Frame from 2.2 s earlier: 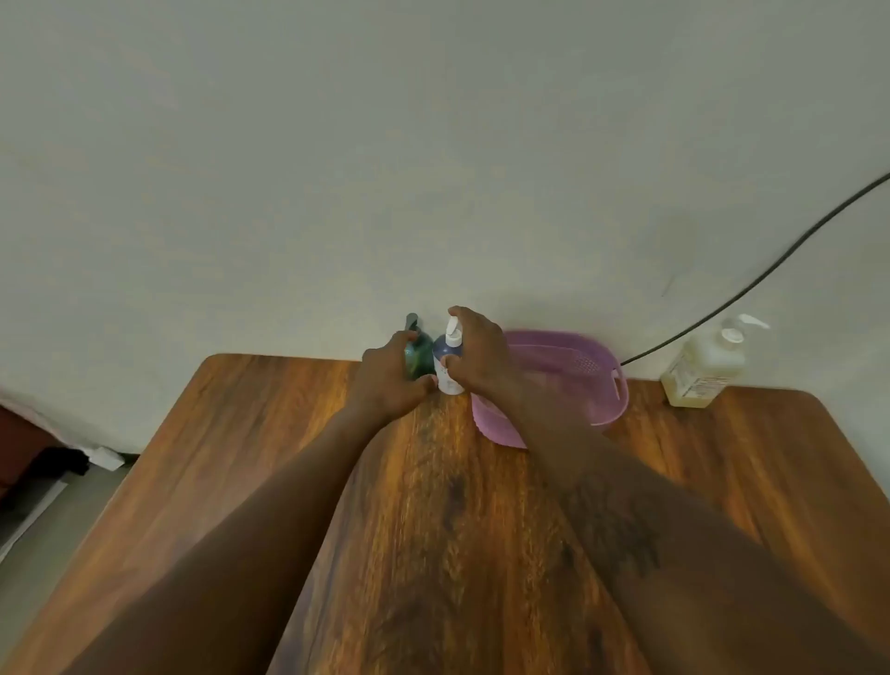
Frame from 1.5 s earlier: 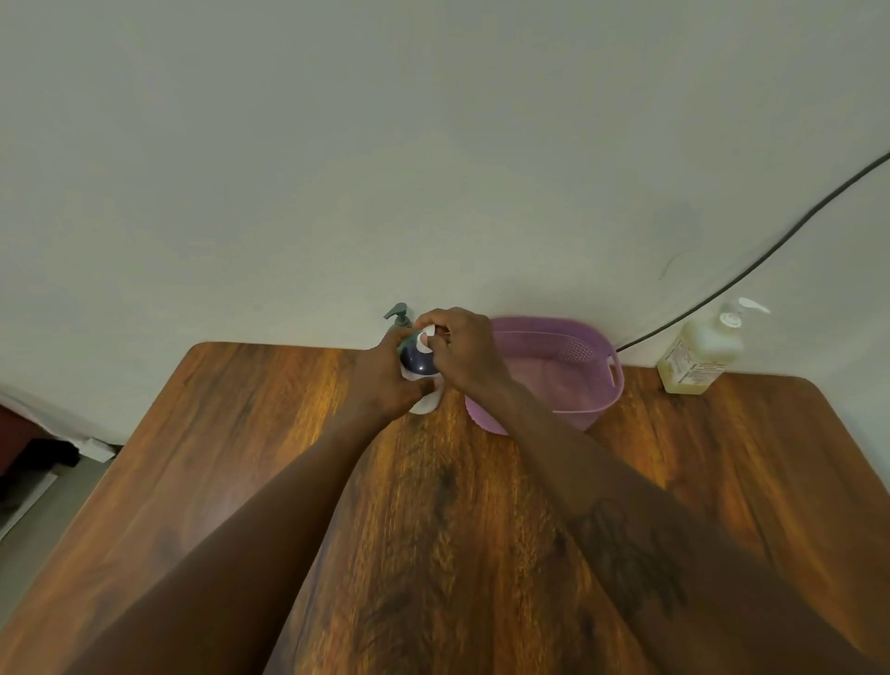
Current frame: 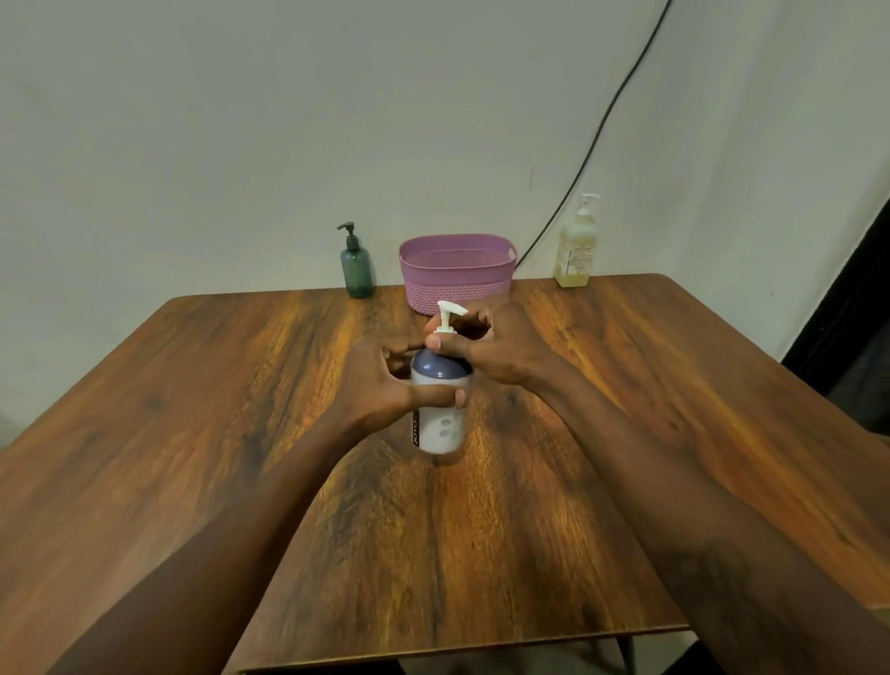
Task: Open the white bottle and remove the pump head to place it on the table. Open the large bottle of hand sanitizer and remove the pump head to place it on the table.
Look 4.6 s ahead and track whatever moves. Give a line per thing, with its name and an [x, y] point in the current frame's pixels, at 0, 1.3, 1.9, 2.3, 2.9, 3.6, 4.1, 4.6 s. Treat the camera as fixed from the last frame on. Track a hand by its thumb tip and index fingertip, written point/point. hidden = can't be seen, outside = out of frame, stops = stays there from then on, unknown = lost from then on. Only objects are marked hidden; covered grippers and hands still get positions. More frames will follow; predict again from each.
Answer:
white bottle with dark blue top: [439, 401] [401, 373] [397, 385] [394, 391] [383, 394] [382, 398] [394, 408] [394, 408]
small white pump head with straight tube: [446, 324] [404, 323] [400, 335] [400, 328] [441, 316] [444, 424] [446, 417] [446, 417]
left hand: [459, 391]/[447, 343] [424, 371]/[397, 314] [419, 386]/[391, 325] [409, 396]/[386, 338] [397, 401]/[372, 346] [400, 405]/[367, 343] [447, 340]/[419, 277] [563, 272]/[538, 234]
right hand: [433, 339]/[432, 329] [411, 338]/[395, 293] [407, 351]/[388, 321] [396, 342]/[390, 316] [437, 333]/[428, 308] [456, 419]/[426, 410] [465, 361]/[454, 327] [554, 267]/[572, 236]

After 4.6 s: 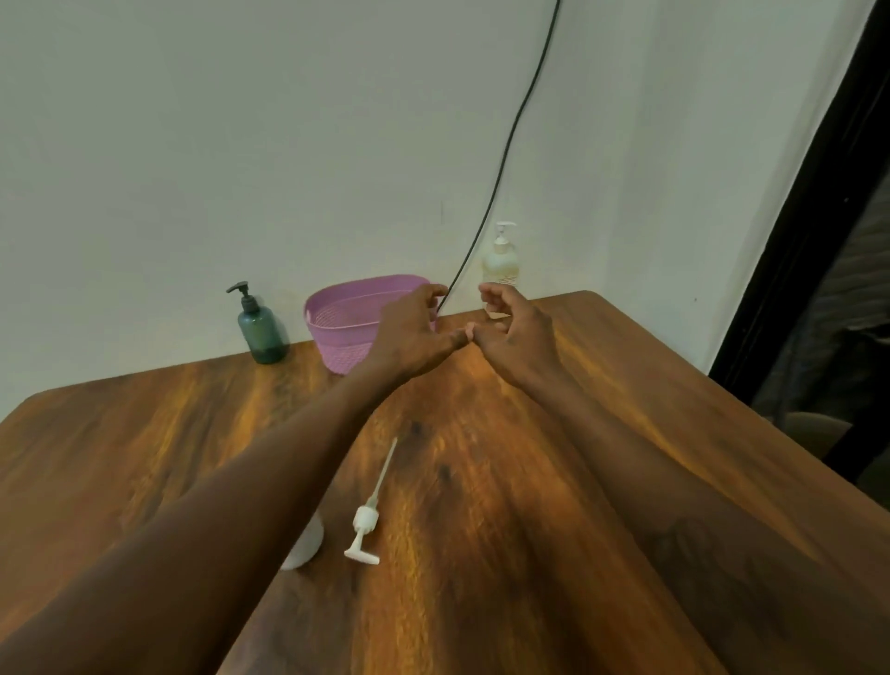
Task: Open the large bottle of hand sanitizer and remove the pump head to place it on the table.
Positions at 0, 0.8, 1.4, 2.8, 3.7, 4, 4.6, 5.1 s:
large rectangular hand sanitizer bottle: [499, 273] [501, 280] [490, 305] [422, 445] [424, 446] [422, 443] [419, 446] [413, 450]
white pump head with curved tube: [501, 238] [500, 240] [490, 262] [414, 354] [414, 358] [414, 360] [414, 370] [406, 348]
left hand: [476, 332]/[444, 288] [507, 296]/[496, 279] [483, 306]/[482, 294] [425, 451]/[412, 377] [428, 451]/[408, 381] [430, 449]/[407, 380] [426, 454]/[404, 384] [419, 461]/[397, 389]
right hand: [467, 325]/[482, 286] [497, 297]/[515, 264] [478, 306]/[494, 281] [399, 372]/[409, 365] [396, 380]/[423, 348] [413, 374]/[412, 332] [392, 393]/[406, 356] [419, 372]/[403, 318]

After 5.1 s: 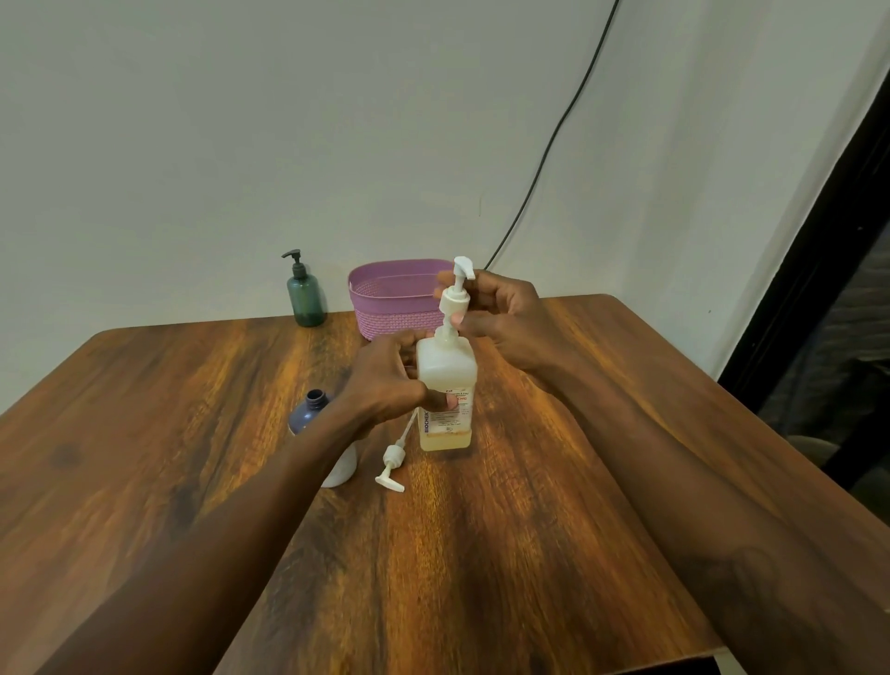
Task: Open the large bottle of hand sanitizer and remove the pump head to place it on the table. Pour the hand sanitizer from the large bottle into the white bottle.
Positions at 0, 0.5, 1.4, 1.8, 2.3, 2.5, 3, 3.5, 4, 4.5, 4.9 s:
white bottle with dark blue top: [327, 443] [327, 443] [327, 443] [327, 443] [327, 443] [327, 443] [298, 449] [317, 414] [320, 406] [332, 403] [334, 405]
large rectangular hand sanitizer bottle: [446, 391] [444, 398] [451, 408] [453, 407] [452, 409] [452, 409] [446, 411] [425, 370] [416, 341] stops
white pump head with curved tube: [455, 298] [494, 262] [515, 395] [510, 431] [500, 438] stops
left hand: [451, 400]/[436, 342] [448, 406]/[430, 352] [454, 421]/[439, 363] [456, 421]/[438, 360] [437, 403]/[416, 331] [391, 392]/[369, 321] [345, 449]/[319, 389] [371, 415]/[342, 355] [383, 404]/[357, 344] [392, 401]/[365, 341] [391, 404]/[363, 342]
right hand: [460, 323]/[451, 278] [496, 285]/[491, 241] [518, 399]/[501, 397] [522, 445]/[496, 443] [470, 400]/[479, 349] [441, 412]/[458, 344] [422, 417]/[445, 358] [400, 389]/[426, 325] [394, 357]/[417, 311] [408, 360]/[416, 301] [419, 359]/[419, 298]

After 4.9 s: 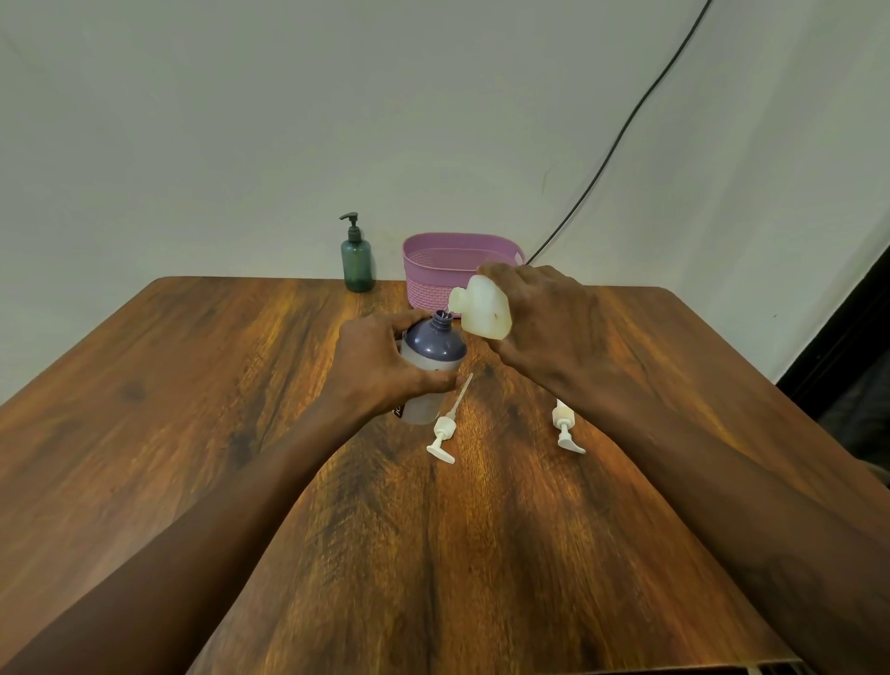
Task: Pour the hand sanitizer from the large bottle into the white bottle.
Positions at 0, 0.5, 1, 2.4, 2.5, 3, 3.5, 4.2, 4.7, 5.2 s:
left hand: [458, 375]/[432, 310] [457, 378]/[432, 316] [458, 383]/[434, 321] [456, 385]/[435, 322] [456, 385]/[434, 323] stops

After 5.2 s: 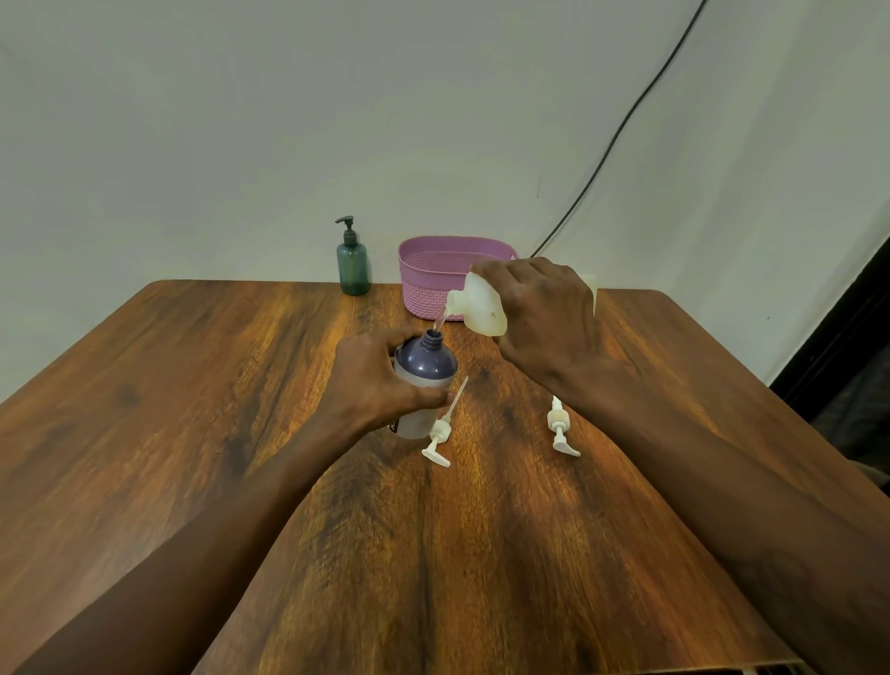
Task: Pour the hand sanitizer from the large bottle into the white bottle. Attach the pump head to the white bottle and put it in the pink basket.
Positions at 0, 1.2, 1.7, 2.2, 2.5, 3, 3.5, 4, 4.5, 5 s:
white bottle with dark blue top: [421, 384] [421, 384] [420, 384] [419, 382] [420, 383] [417, 388] [406, 395] [359, 403] [343, 401] [357, 399]
small white pump head with straight tube: [439, 431] [439, 431] [439, 431] [439, 431] [439, 431] [439, 431] [439, 431] [434, 444] [403, 347] [416, 284]
large rectangular hand sanitizer bottle: [487, 306] [487, 305] [485, 306] [482, 316] [497, 350] [499, 385] stops
left hand: [453, 393]/[429, 333] [453, 394]/[431, 335] [452, 392]/[429, 333] [450, 391]/[430, 332] [450, 392]/[428, 335] [444, 395]/[417, 337] [430, 402]/[405, 341] [385, 409]/[357, 349] [371, 409]/[341, 349] [383, 403]/[352, 343]
right hand: [498, 329]/[493, 269] [498, 330]/[490, 268] [498, 332]/[487, 269] [463, 342]/[480, 280] [467, 361]/[498, 296] [484, 393]/[499, 330] [474, 376]/[481, 311] [433, 439]/[404, 434] [409, 342]/[402, 328] [430, 277]/[429, 263]

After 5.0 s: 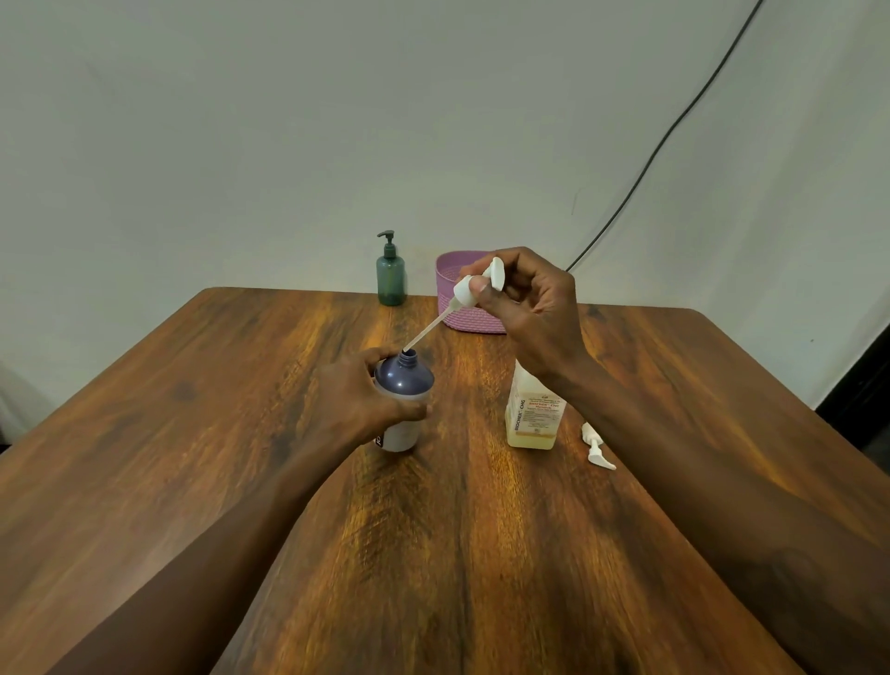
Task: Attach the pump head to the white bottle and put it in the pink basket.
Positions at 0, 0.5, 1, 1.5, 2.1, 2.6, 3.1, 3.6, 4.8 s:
white bottle with dark blue top: [402, 401] [417, 387] [430, 379] [440, 382] [460, 381] [461, 360] [455, 346] [452, 315] [469, 248]
small white pump head with straight tube: [467, 291] [445, 309] [440, 312] [449, 312] [473, 301] [475, 284] [456, 269] [458, 254] [474, 210]
left hand: [426, 405]/[398, 347] [446, 396]/[420, 331] [462, 377]/[436, 321] [462, 389]/[445, 331] [490, 381]/[461, 294] [492, 357]/[468, 307] [484, 345]/[459, 294] [479, 315]/[453, 267] [489, 250]/[470, 224]
right hand: [480, 285]/[478, 272] [451, 302]/[450, 274] [434, 335]/[443, 282] [455, 332]/[442, 289] [440, 319]/[478, 308] [451, 303]/[473, 279] [447, 283]/[454, 261] [463, 251]/[459, 216] [471, 206]/[471, 209]

